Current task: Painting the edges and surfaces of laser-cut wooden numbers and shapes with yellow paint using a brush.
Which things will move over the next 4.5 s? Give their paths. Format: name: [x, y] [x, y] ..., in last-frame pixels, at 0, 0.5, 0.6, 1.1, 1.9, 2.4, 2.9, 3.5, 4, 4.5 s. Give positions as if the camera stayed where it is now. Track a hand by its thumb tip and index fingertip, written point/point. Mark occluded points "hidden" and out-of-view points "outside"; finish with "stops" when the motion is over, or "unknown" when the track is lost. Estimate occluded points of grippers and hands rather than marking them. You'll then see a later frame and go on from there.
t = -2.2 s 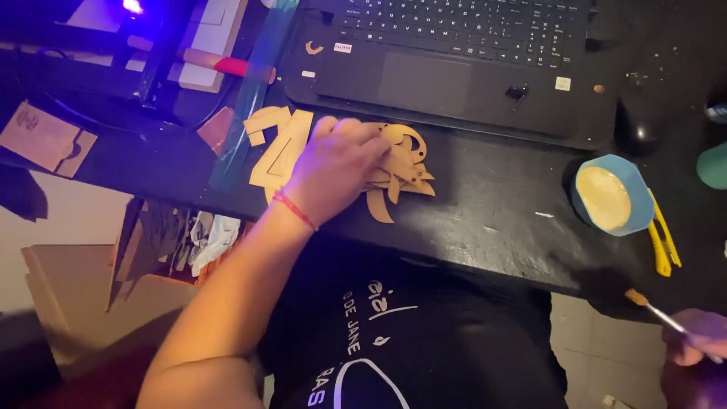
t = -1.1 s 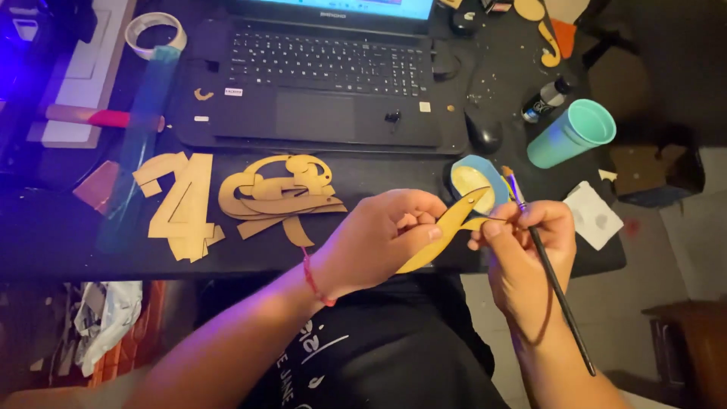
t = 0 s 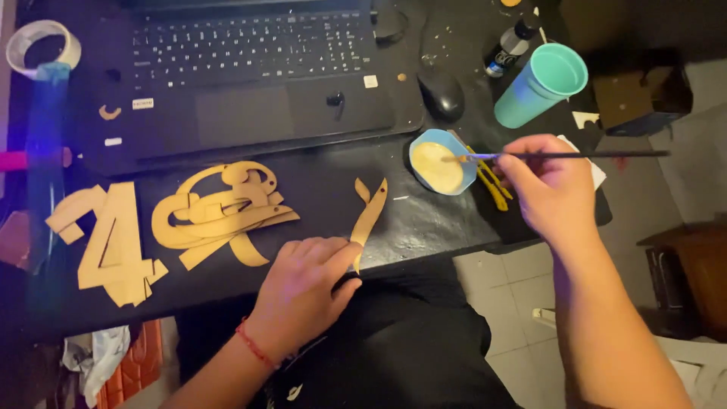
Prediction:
black-handled paintbrush: [551, 156] [507, 147] [512, 145] [504, 145] [531, 148] [498, 147] [533, 146] [523, 150] [545, 149] [484, 203]
curved wooden number 1 cutout: [365, 224] [364, 210] [364, 210] [364, 210] [364, 210] [364, 210] [364, 210] [364, 210] [364, 210] [341, 214]
left hand: [357, 280]/[359, 249] [369, 230]/[374, 216] [368, 215]/[375, 194] [433, 192]/[417, 142] [365, 203]/[376, 174] [410, 192]/[405, 159] [364, 204]/[371, 171] [431, 191]/[410, 145] [362, 196]/[371, 163] [348, 194]/[361, 180]
right hand: [504, 158]/[506, 157] [467, 146]/[473, 144] [470, 145]/[475, 145] [467, 145]/[472, 148] [497, 142]/[499, 147] [475, 146]/[478, 155] [498, 142]/[499, 157] [483, 152]/[487, 165] [518, 144]/[515, 166] [453, 189]/[451, 206]

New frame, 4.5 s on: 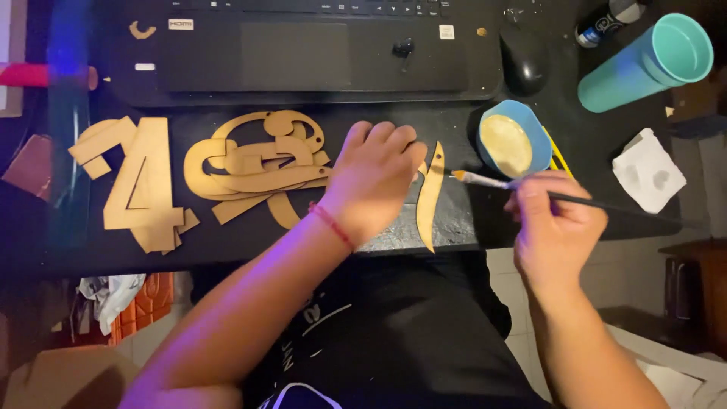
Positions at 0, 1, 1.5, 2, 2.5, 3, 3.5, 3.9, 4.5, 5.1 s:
black-handled paintbrush: [565, 198] [530, 263] [547, 240] [542, 238] [540, 251] [564, 227] [571, 221] [585, 202] [582, 209] [551, 236]
curved wooden number 1 cutout: [429, 195] [428, 196] [417, 201] [402, 204] [403, 204] [408, 215] [406, 215] [403, 218] stops
left hand: [400, 163]/[418, 150] [431, 160]/[437, 160] [429, 162]/[439, 175] [426, 165]/[435, 180] [427, 166]/[436, 179] [428, 169]/[436, 184] stops
right hand: [529, 176]/[520, 195] [490, 237]/[497, 227] [507, 209]/[507, 205] [496, 204]/[500, 207] [479, 233]/[484, 230] [509, 201]/[511, 200] [512, 201]/[510, 198] [514, 181]/[510, 182] [507, 192]/[509, 189] [488, 205]/[489, 204]

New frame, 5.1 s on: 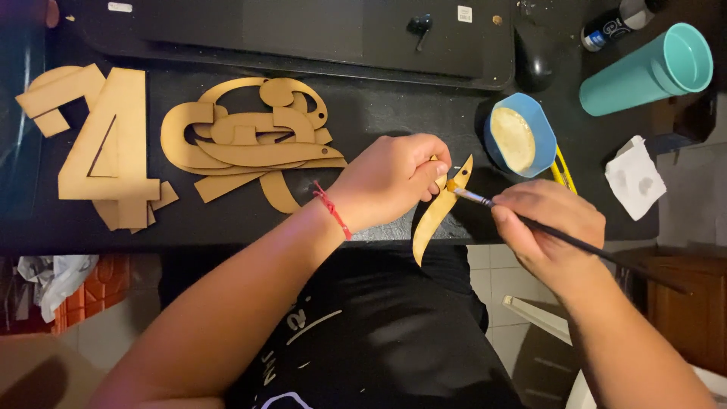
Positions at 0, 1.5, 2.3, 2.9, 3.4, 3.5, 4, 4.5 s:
black-handled paintbrush: [562, 236] [520, 300] [551, 244] [500, 301] [517, 302] [523, 270] [524, 283] [475, 323]
right hand: [499, 201]/[499, 201] [477, 266]/[474, 257] [506, 205]/[505, 201] [465, 257]/[463, 254] [457, 276]/[453, 268] [469, 264]/[460, 258] [467, 250]/[465, 244] [443, 300]/[443, 291]

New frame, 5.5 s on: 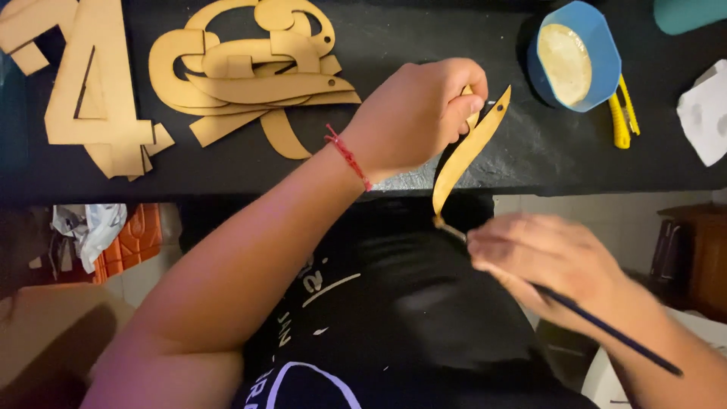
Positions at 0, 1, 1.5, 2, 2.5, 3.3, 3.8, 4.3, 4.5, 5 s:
black-handled paintbrush: [554, 295] [587, 261] [696, 73] [682, 62] outside [580, 196] [540, 277] [556, 270] [570, 240] [538, 314]
left hand: [470, 99]/[472, 115] [471, 98]/[472, 117] [463, 96]/[464, 118] [463, 95]/[463, 119] [463, 95]/[462, 120] [474, 96]/[479, 96] [476, 100]/[482, 105] [469, 99]/[471, 116] stops
right hand: [478, 268]/[469, 253] [524, 242]/[510, 235] [625, 55]/[621, 51] [602, 55]/[595, 54] [693, 27]/[667, 41] [488, 176]/[497, 177] [467, 243]/[477, 243] [475, 237]/[485, 242] [497, 206]/[502, 220] [473, 266]/[503, 272]

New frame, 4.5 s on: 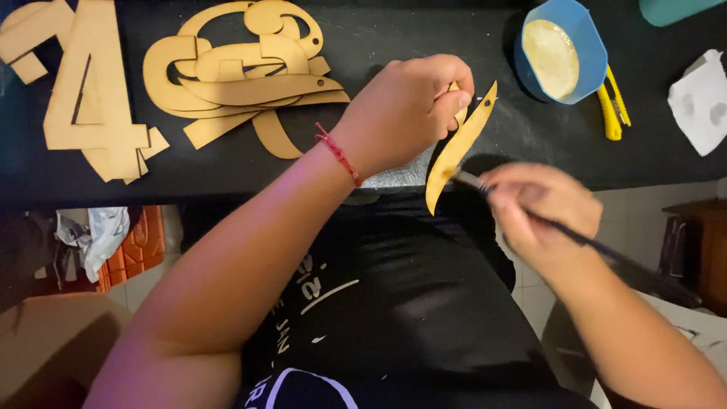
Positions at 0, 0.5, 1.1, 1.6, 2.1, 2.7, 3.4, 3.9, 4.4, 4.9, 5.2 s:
black-handled paintbrush: [562, 229] [534, 306] [561, 244] [539, 242] [591, 174] [634, 152] [626, 149] [644, 155] [577, 201] outside [701, 21]
curved wooden number 1 cutout: [458, 145] [457, 144] [460, 145] [457, 146] [459, 145] [460, 145] [449, 171] [463, 201] [471, 178] [536, 144] [546, 107]
left hand: [455, 93]/[457, 111] [456, 93]/[457, 108] [459, 93]/[462, 110] [458, 93]/[462, 111] [455, 91]/[458, 112] [456, 93]/[462, 111] [466, 107]/[487, 106] [489, 132]/[521, 83] [491, 201]/[495, 143] [535, 173]/[546, 137] [545, 135]/[556, 97]
right hand: [488, 198]/[495, 212] [468, 260]/[498, 266] [483, 209]/[494, 217] [488, 182]/[513, 209] [534, 122]/[535, 147] [564, 103]/[554, 130] [618, 130]/[596, 106] [546, 166]/[528, 173] [555, 175]/[543, 170] [663, 38]/[651, 37] [615, 18]/[613, 14]

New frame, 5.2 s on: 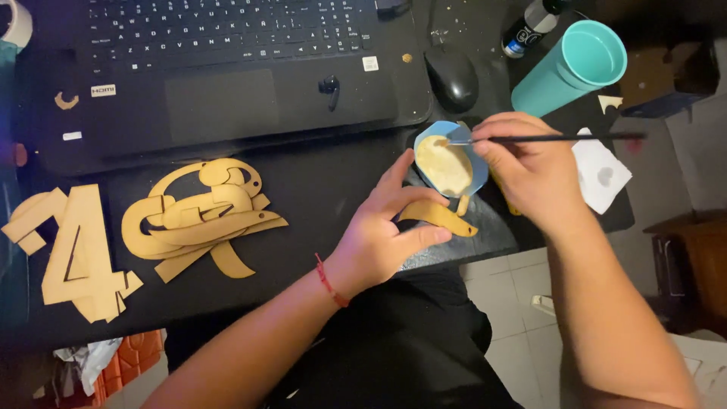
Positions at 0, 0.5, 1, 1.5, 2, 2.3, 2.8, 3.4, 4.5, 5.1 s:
black-handled paintbrush: [536, 139] [513, 137] [495, 133] [517, 130] [555, 142] [528, 149] [573, 200] [589, 236] [603, 244] [585, 284]
curved wooden number 1 cutout: [437, 215] [440, 218] [440, 217] [440, 218] [440, 222] [435, 218] [421, 228] [422, 232] [425, 237] [422, 240]
left hand: [443, 235]/[442, 208] [445, 238]/[449, 211] [443, 238]/[447, 212] [445, 238]/[446, 213] [445, 241]/[446, 215] [442, 240]/[444, 213] [432, 249]/[432, 218] [430, 253]/[431, 220] [429, 258]/[430, 226] [431, 259]/[432, 225]
right hand: [478, 140]/[478, 136] [464, 137]/[461, 137] [471, 130]/[468, 136] [488, 134]/[483, 141] [492, 155]/[492, 158] [514, 148]/[510, 156] [568, 203]/[557, 195] [549, 226]/[553, 223] [553, 223]/[561, 226] [526, 250]/[532, 249]

